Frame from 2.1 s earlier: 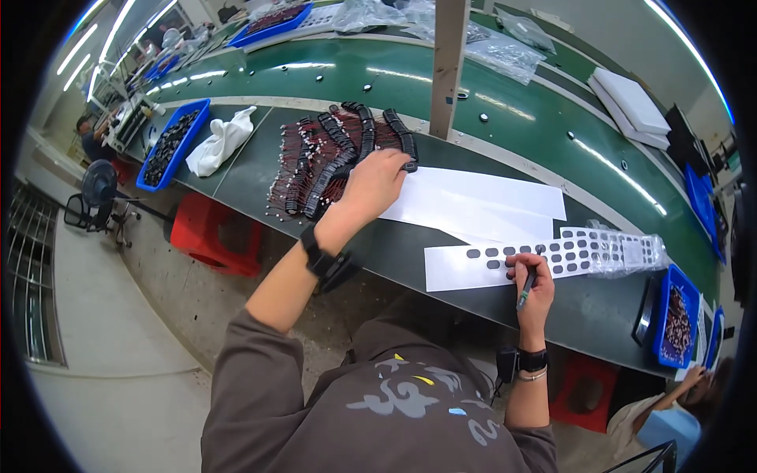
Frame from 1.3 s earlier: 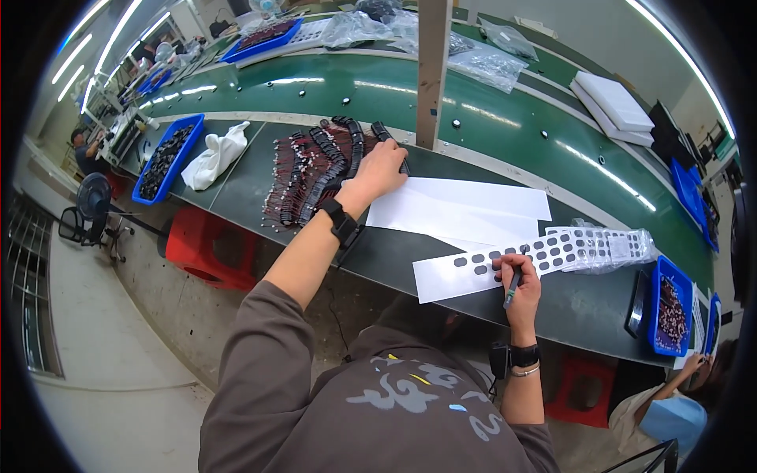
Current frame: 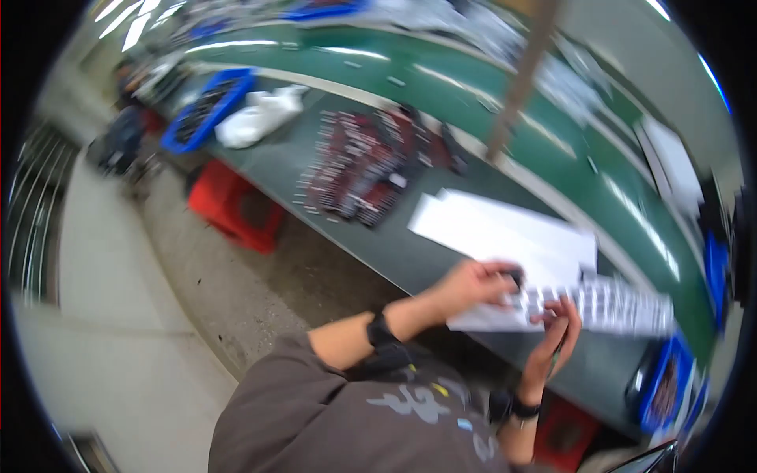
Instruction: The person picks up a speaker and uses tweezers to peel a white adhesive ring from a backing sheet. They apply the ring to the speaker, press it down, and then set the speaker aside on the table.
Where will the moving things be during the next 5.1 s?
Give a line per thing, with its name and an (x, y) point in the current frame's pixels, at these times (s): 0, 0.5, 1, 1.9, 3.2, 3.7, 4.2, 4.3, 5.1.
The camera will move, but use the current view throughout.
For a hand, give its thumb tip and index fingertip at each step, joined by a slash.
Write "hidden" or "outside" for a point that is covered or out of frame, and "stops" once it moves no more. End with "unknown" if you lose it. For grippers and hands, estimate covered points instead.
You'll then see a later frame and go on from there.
black tweezers: (557, 351) (552, 333) (517, 325) (540, 315) (539, 306) (541, 307) (545, 324) (548, 305) (537, 291)
stack of black wired speakers: (513, 279) (497, 278) (470, 262) (470, 263) (481, 270) stops
backing sheet of adhesive rings: (526, 307) (526, 307) (526, 307) (555, 309) (511, 313) stops
left hand: (507, 291)/(520, 276) (492, 282)/(503, 263) (463, 264)/(471, 244) (463, 270)/(472, 245) (485, 284)/(493, 266) (484, 285)/(492, 266) (485, 285)/(493, 266) (484, 287)/(493, 269) (486, 288)/(496, 273)
right hand: (563, 320)/(555, 299) (540, 315)/(534, 312) (514, 310)/(521, 302) (514, 295)/(513, 299) (516, 289)/(520, 299) (524, 288)/(525, 300) (530, 300)/(526, 309) (537, 291)/(530, 300) (530, 277)/(522, 288)

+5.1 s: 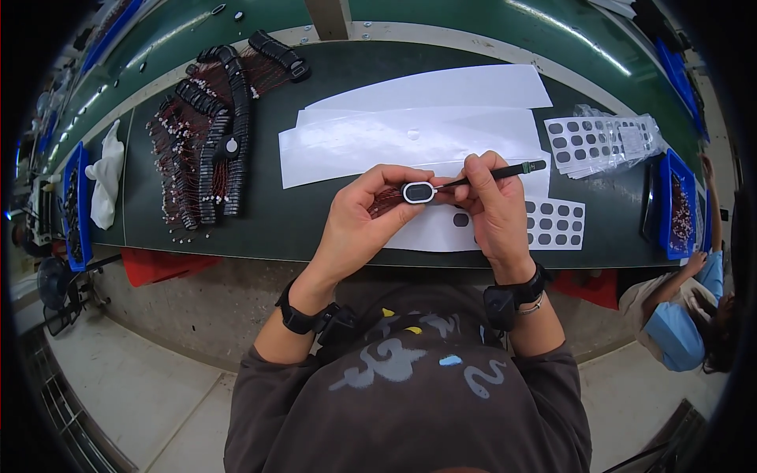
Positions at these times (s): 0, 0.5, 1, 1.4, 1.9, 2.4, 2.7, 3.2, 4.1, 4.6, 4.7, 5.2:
black tweezers: (493, 175) (492, 175) (493, 173) (492, 174) (518, 191) (447, 216) (462, 196) (513, 32) (527, 207) (527, 213) (528, 228) (525, 206)
stack of black wired speakers: (396, 197) (394, 197) (394, 197) (393, 198) (393, 197) (393, 198) (396, 192) (400, 185) (422, 200) stops
black oval speaker: (418, 193) (416, 192) (415, 194) (417, 195) (415, 192) (410, 187) (417, 185) (462, 13) hidden hidden hidden hidden
white oval adhesive ring: (418, 193) (416, 192) (416, 194) (417, 195) (415, 192) (408, 187) (415, 185) (462, 12) hidden hidden hidden hidden
left hand: (420, 205)/(425, 177) (419, 207)/(423, 178) (418, 211)/(421, 178) (420, 211)/(421, 178) (419, 208)/(422, 175) (412, 202)/(415, 173) (418, 202)/(416, 173) (416, 196)/(411, 169) (438, 214)/(443, 186) stops
right hand: (475, 160)/(471, 179) (470, 159)/(468, 179) (468, 159)/(466, 179) (469, 159)/(467, 178) (494, 172)/(480, 177) (428, 217)/(420, 193) (433, 200)/(437, 183) (479, 25)/(483, 19) (488, 195)/(495, 202) (488, 200)/(493, 205) (486, 213)/(492, 217) (487, 196)/(494, 204)

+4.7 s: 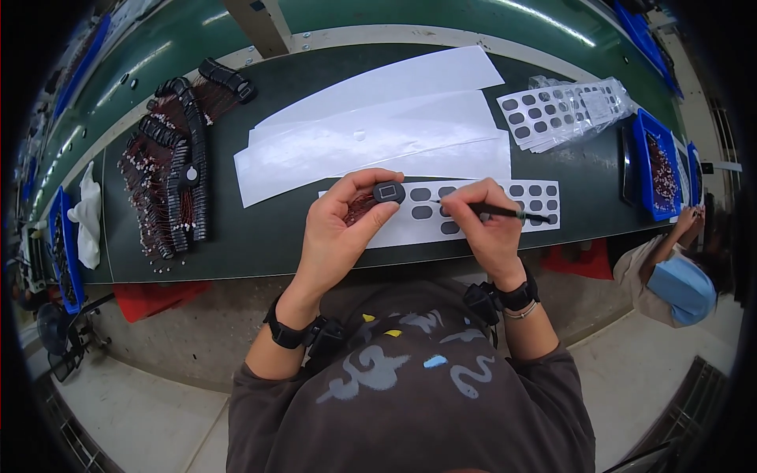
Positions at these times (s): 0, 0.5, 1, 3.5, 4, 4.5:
black tweezers: (492, 210) (488, 188) (487, 181) (478, 173) stops
white oval adhesive ring: (420, 194) (420, 194) (404, 200) (397, 199) stops
right hand: (445, 202)/(453, 205) (446, 185)/(455, 191) (458, 169)/(459, 186) (443, 165)/(447, 183) (439, 166)/(446, 183) (437, 169)/(444, 183)

